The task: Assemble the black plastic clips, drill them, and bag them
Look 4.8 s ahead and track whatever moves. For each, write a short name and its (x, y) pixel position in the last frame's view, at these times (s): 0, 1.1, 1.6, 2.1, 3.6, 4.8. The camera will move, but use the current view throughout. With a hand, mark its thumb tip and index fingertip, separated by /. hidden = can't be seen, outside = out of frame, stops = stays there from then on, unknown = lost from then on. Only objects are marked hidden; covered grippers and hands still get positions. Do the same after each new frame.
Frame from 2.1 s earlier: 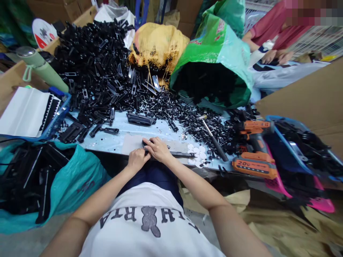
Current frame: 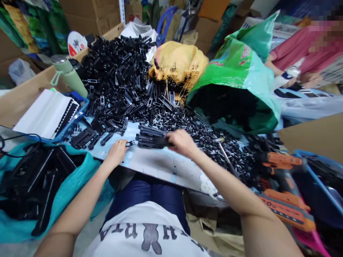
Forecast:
black plastic clip housing: hidden (171, 163) (172, 156) (168, 156) (164, 164) (166, 164)
black slotted clip lever: (129, 144) (168, 158) (172, 159) (160, 164) (162, 173) (163, 175)
left hand: (128, 148)/(129, 143) (167, 163)/(170, 153) (170, 161)/(174, 150) (158, 154)/(155, 147) (160, 161)/(156, 162) (163, 165)/(161, 159)
right hand: (169, 141)/(167, 140) (176, 159)/(172, 148) (173, 165)/(173, 149) (179, 150)/(176, 142) (165, 169)/(166, 161) (163, 179)/(162, 174)

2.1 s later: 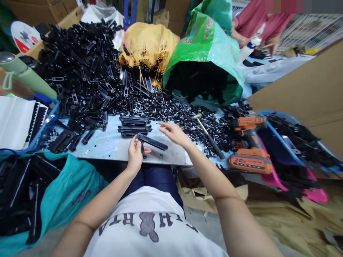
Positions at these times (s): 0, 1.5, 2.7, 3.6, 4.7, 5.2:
black plastic clip housing: (153, 142) (151, 150) (153, 150) (148, 147) (178, 137) (178, 137)
black slotted clip lever: (143, 150) (148, 158) (149, 159) (143, 152) (155, 176) (176, 175)
left hand: (139, 141)/(137, 136) (145, 148)/(141, 149) (148, 150)/(146, 146) (142, 147)/(143, 141) (155, 177)/(157, 175) (167, 176)/(168, 167)
right hand: (158, 133)/(155, 126) (151, 153)/(151, 147) (149, 164)/(149, 159) (145, 154)/(149, 141) (162, 168)/(160, 173) (178, 174)/(173, 175)

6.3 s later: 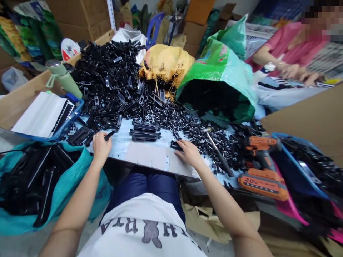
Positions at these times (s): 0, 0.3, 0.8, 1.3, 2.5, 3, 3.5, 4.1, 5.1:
black plastic clip housing: (177, 146) (176, 143) (173, 144) (165, 152) (160, 151) (163, 155) (161, 155) (159, 154) (150, 155)
black slotted clip lever: (109, 135) (130, 138) (149, 147) (154, 148) (156, 147) hidden hidden hidden hidden
left hand: (111, 137)/(108, 135) (133, 137)/(129, 136) (151, 141)/(149, 144) (157, 149)/(157, 144) (154, 149)/(156, 144) (158, 154)/(163, 151) (156, 155)/(158, 151) (160, 157)/(159, 148) (168, 167)/(166, 153)
right hand: (176, 149)/(176, 141) (176, 145)/(176, 140) (171, 148)/(174, 141) (163, 153)/(161, 147) (164, 150)/(160, 141) (248, 119)/(253, 121) unknown

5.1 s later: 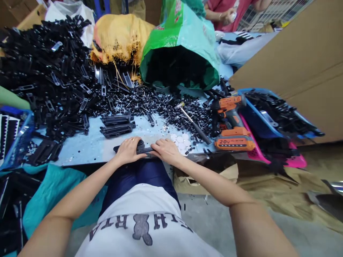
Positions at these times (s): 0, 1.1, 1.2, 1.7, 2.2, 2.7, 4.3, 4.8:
black plastic clip housing: (128, 148) (141, 143) (141, 143) (139, 143) (128, 141) (131, 144) (136, 143) (136, 143)
long black plastic strap: (146, 150) (156, 151) stops
left hand: (147, 155)/(142, 142) (146, 121)/(146, 123) (144, 123)/(145, 124) (122, 140)/(124, 144) (128, 146)/(122, 145) (132, 151)/(130, 155) (129, 152)/(126, 157) (129, 152)/(126, 157)
right hand: (150, 152)/(153, 148) (166, 124)/(167, 125) (166, 126)/(167, 125) (154, 143)/(153, 143) (131, 147)/(127, 138) (136, 144)/(124, 139) unknown

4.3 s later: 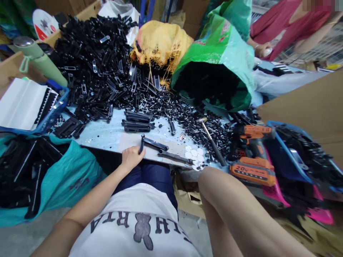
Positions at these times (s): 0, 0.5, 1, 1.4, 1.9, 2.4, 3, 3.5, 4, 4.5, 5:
black plastic clip housing: (155, 144) (155, 144) (155, 144) (146, 141) (147, 143) (146, 142) (146, 142) (146, 142) (151, 145) (157, 147) (150, 184)
long black plastic strap: (176, 157) (176, 157) (176, 157) (176, 157) (176, 157) (176, 157) (176, 157) (176, 157) (176, 157) (169, 155) (167, 188)
left hand: (143, 150)/(138, 154) (143, 150)/(138, 153) (143, 150)/(138, 153) (146, 147)/(142, 152) (145, 147)/(141, 150) (144, 146)/(139, 149) (143, 146)/(138, 149) (142, 146)/(138, 149) (142, 147)/(136, 149) (155, 156)/(158, 146) (147, 167)/(148, 176)

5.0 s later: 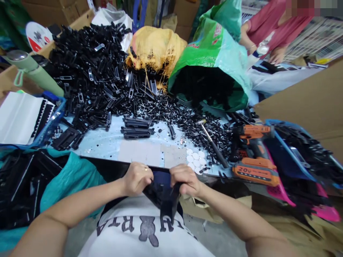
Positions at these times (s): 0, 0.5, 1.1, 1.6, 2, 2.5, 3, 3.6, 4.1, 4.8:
black plastic clip housing: (153, 196) (146, 148) (134, 137) stops
long black plastic strap: (171, 201) (149, 128) hidden hidden hidden hidden hidden hidden hidden hidden
black plastic clip housing: hidden hidden hidden (179, 61) (179, 72) (175, 105) (162, 142) (158, 145) (154, 141) (157, 153)
black slotted clip lever: (108, 121) (108, 121) (108, 121) (108, 121) (99, 124) (116, 122) (142, 146) (151, 143) (150, 142) hidden
left hand: (150, 180)/(151, 186) (149, 158)/(146, 141) (134, 134)/(130, 121) (112, 132)/(106, 123) (99, 122)/(92, 123) (119, 124)/(114, 124) (140, 147)/(141, 145) (149, 147)/(152, 138) (147, 142)/(151, 133) (151, 152)/(158, 150)
right hand: (175, 194)/(171, 188) (151, 122)/(150, 121) (162, 95)/(162, 92) (177, 73)/(181, 67) (170, 79)/(177, 72) (177, 114)/(170, 111) (167, 148)/(164, 138) (159, 149)/(156, 137) (153, 149)/(154, 135) (203, 112)/(196, 109)

